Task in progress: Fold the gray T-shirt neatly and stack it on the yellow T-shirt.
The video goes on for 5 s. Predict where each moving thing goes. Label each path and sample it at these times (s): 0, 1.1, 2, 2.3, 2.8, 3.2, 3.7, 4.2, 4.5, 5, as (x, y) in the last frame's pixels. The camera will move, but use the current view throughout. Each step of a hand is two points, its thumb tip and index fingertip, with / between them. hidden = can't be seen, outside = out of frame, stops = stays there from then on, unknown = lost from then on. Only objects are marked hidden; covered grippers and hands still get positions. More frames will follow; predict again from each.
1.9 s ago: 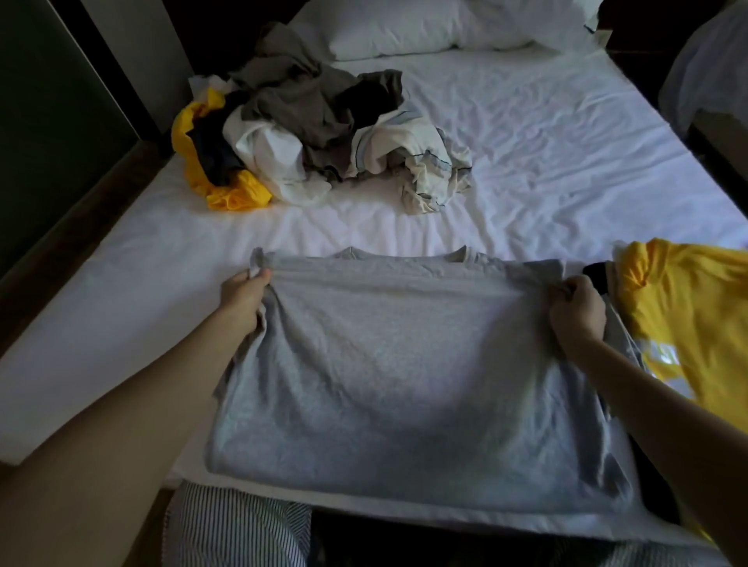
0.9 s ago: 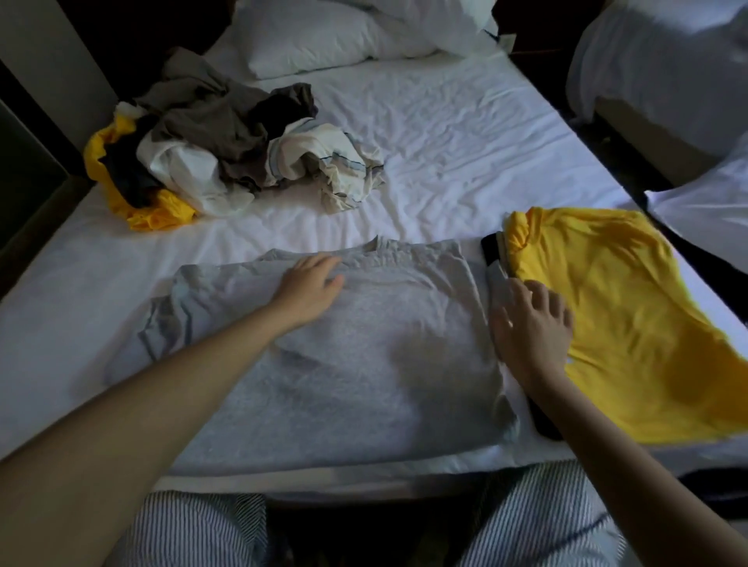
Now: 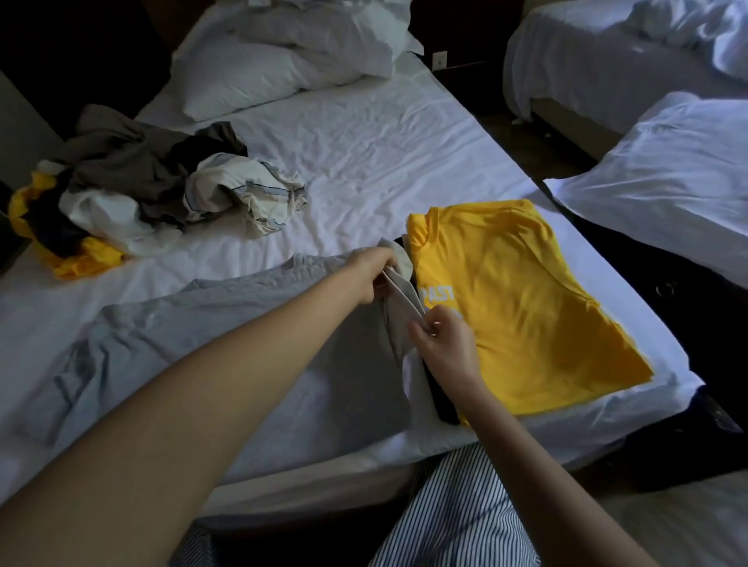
gray T-shirt: (251, 339) (206, 356) (203, 378) (206, 376) (215, 385) (224, 376) (162, 398) (149, 400) (149, 401) (106, 404)
left hand: (388, 269)/(391, 264) (294, 322)/(290, 318) (352, 333)/(358, 297) (329, 342)/(328, 306) (227, 351)/(221, 314) (66, 412)/(43, 395) (16, 403)/(27, 411) (34, 374)/(38, 379) outside/(9, 412) outside
right hand: (414, 320)/(426, 333) (336, 397)/(335, 374) (344, 391)/(361, 386) (334, 419)/(351, 379) (260, 414)/(279, 359) (144, 423)/(146, 379) (73, 433)/(80, 394) (76, 440)/(83, 399) (74, 439)/(80, 396) (53, 342)/(79, 357)

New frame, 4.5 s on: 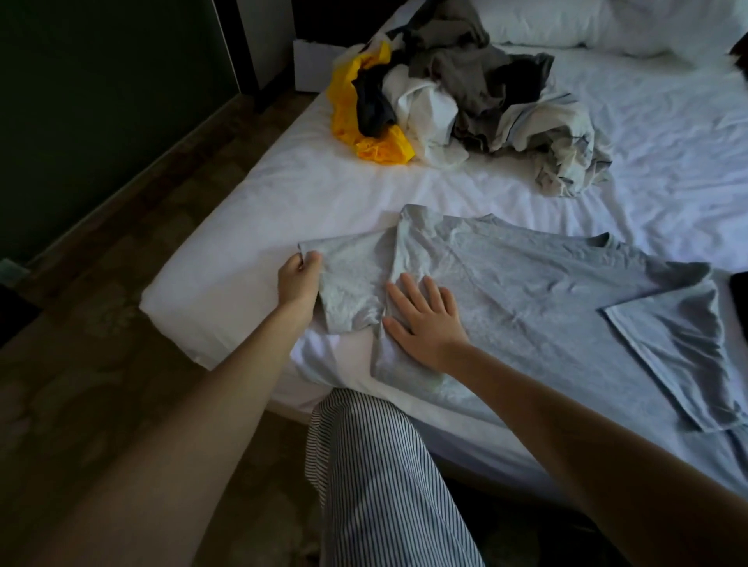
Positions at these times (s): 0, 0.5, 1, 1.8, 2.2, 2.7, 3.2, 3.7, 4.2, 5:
gray T-shirt: (543, 333) (558, 326) (563, 329) (566, 327) (570, 328) (559, 337) (577, 336) (673, 357) outside (740, 386)
left hand: (318, 254)/(323, 261) (357, 225)/(352, 246) (415, 336)/(409, 291) (423, 308)/(411, 291) (412, 293)/(416, 279) (410, 240)/(414, 243) (419, 232)/(414, 237) (471, 207)/(474, 207) (660, 256)/(669, 253) (671, 279)/(665, 268)
right hand: (387, 316)/(390, 278) (409, 223)/(399, 243) (434, 269)/(440, 270) (420, 281)/(412, 257) (436, 285)/(435, 262) (344, 412)/(356, 355) (411, 348)/(400, 325) (546, 364)/(541, 320) (715, 440)/(723, 415) outside/(717, 344)

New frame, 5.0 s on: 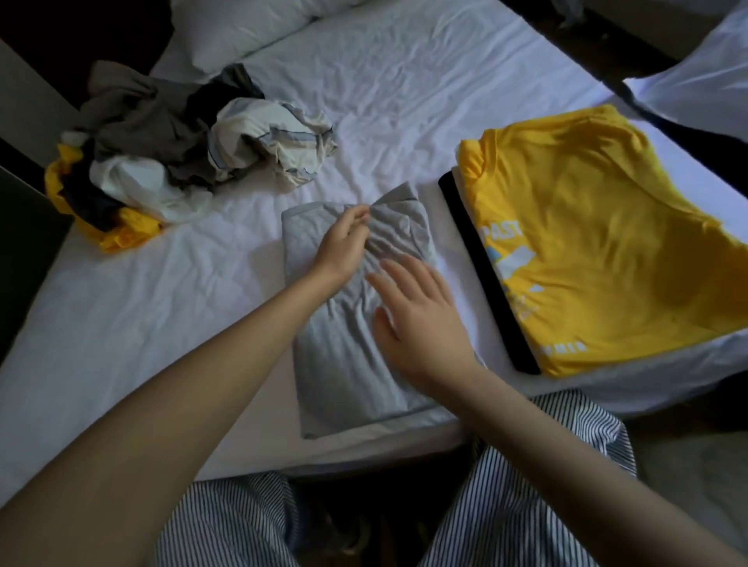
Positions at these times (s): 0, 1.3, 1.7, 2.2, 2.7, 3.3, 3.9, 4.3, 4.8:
gray T-shirt: (365, 321) (374, 311) (355, 310) (348, 315) (348, 315) (348, 315) (348, 315) (348, 315) (357, 317)
left hand: (366, 225)/(370, 213) (346, 240)/(341, 214) (363, 317)/(358, 274) (357, 428)/(365, 390) (305, 433)/(330, 375) (377, 324)/(368, 285) (334, 292)/(324, 262) (304, 294)/(298, 267) (317, 273)/(299, 274)
right hand: (381, 309)/(373, 280) (359, 250)/(357, 220) (368, 307)/(373, 278) (416, 414)/(401, 373) (450, 388)/(413, 356) (374, 318)/(377, 285) (369, 270)/(370, 244) (385, 276)/(386, 245) (411, 264)/(429, 279)

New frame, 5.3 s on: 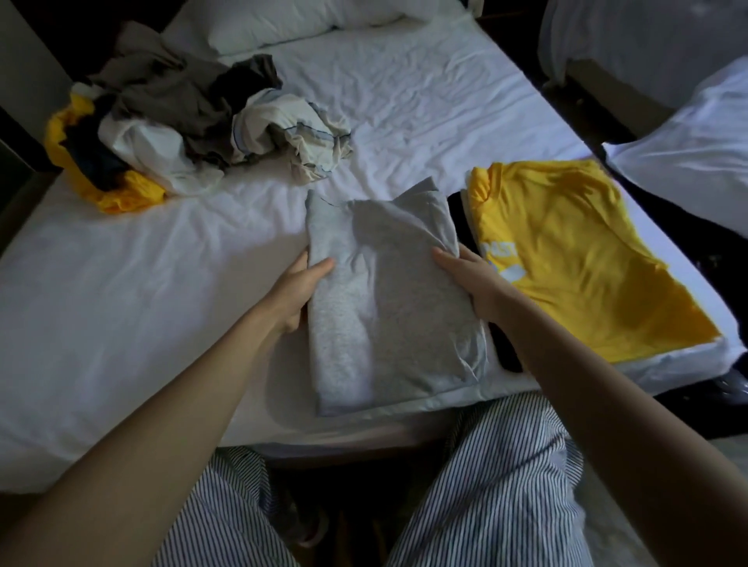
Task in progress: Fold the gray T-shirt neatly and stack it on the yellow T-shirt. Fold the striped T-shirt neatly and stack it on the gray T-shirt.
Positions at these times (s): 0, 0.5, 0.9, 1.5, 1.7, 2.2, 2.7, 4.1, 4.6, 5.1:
gray T-shirt: (392, 302) (528, 257) (536, 275) (546, 279) (582, 260) stops
left hand: (336, 260)/(339, 242) (464, 180)/(476, 159) (482, 255)/(488, 254) (519, 288)/(508, 282) (534, 248)/(506, 210) (565, 246)/(556, 217) (607, 220)/(628, 193) (517, 304)/(522, 274) (343, 259)/(356, 231) (294, 225)/(290, 224)
right hand: (431, 249)/(424, 243) (609, 172)/(593, 171) (616, 236)/(609, 247) (632, 267)/(647, 247) (593, 228)/(599, 199) (567, 248)/(562, 218) (628, 278)/(637, 255) (526, 320)/(520, 282) (388, 254)/(384, 238) (353, 232)/(355, 211)

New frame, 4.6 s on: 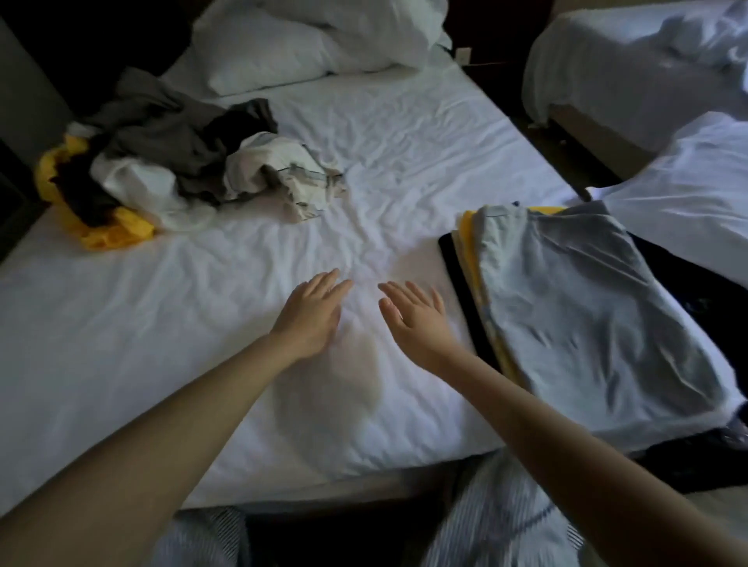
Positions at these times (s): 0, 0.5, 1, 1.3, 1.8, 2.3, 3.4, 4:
cream striped T-shirt: (284, 171) (284, 171) (285, 172) (286, 207) (300, 279) (299, 293) (251, 324) (228, 337)
left hand: (335, 301)/(349, 272) (286, 263)/(283, 262) (304, 217)/(305, 216) (305, 262)/(309, 268) (318, 354)/(312, 370) (292, 301)/(294, 307) (55, 352)/(38, 344) (314, 419)/(316, 416)
right hand: (381, 298)/(378, 280) (346, 271)/(349, 250) (345, 276)/(344, 264) (344, 274)/(345, 265) (355, 260)/(347, 269) (329, 350)/(342, 344) (312, 360)/(331, 350) (326, 330)/(321, 350)

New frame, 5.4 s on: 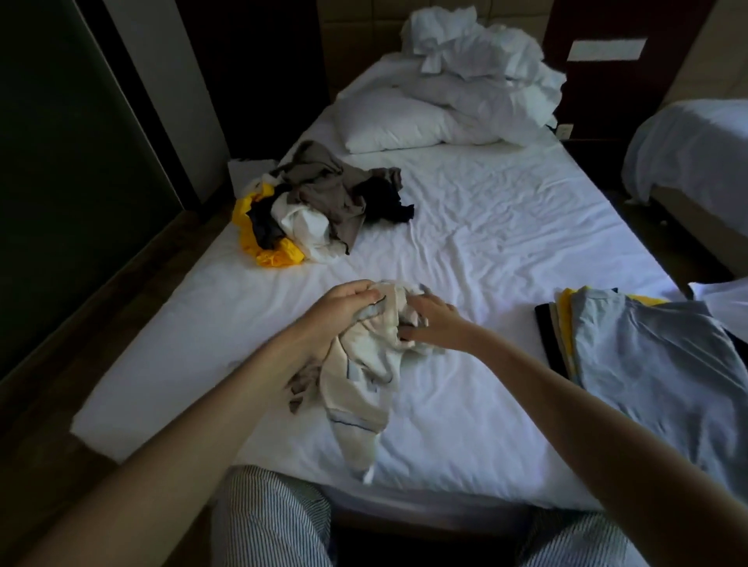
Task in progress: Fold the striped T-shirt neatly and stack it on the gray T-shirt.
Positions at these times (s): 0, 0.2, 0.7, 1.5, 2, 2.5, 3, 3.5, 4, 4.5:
cream striped T-shirt: (365, 357) (330, 349) (361, 222) (408, 255) (426, 265) (422, 278) (416, 320) (421, 301) (450, 79) (430, 349)
left hand: (379, 292)/(390, 297) (353, 293)/(347, 294) (289, 85)/(306, 88) (318, 104)/(319, 131) (321, 134)/(331, 137) (320, 149)/(303, 174) (295, 232)/(311, 228) (333, 239)/(307, 226) outside (318, 404)/(299, 402)
right hand: (395, 329)/(396, 300) (389, 306)/(399, 308) (459, 88)/(467, 121) (528, 136)/(503, 153) (559, 126)/(546, 161) (550, 145)/(563, 172) (529, 249)/(541, 272) (537, 214)/(550, 229) outside (545, 421)/(576, 426)

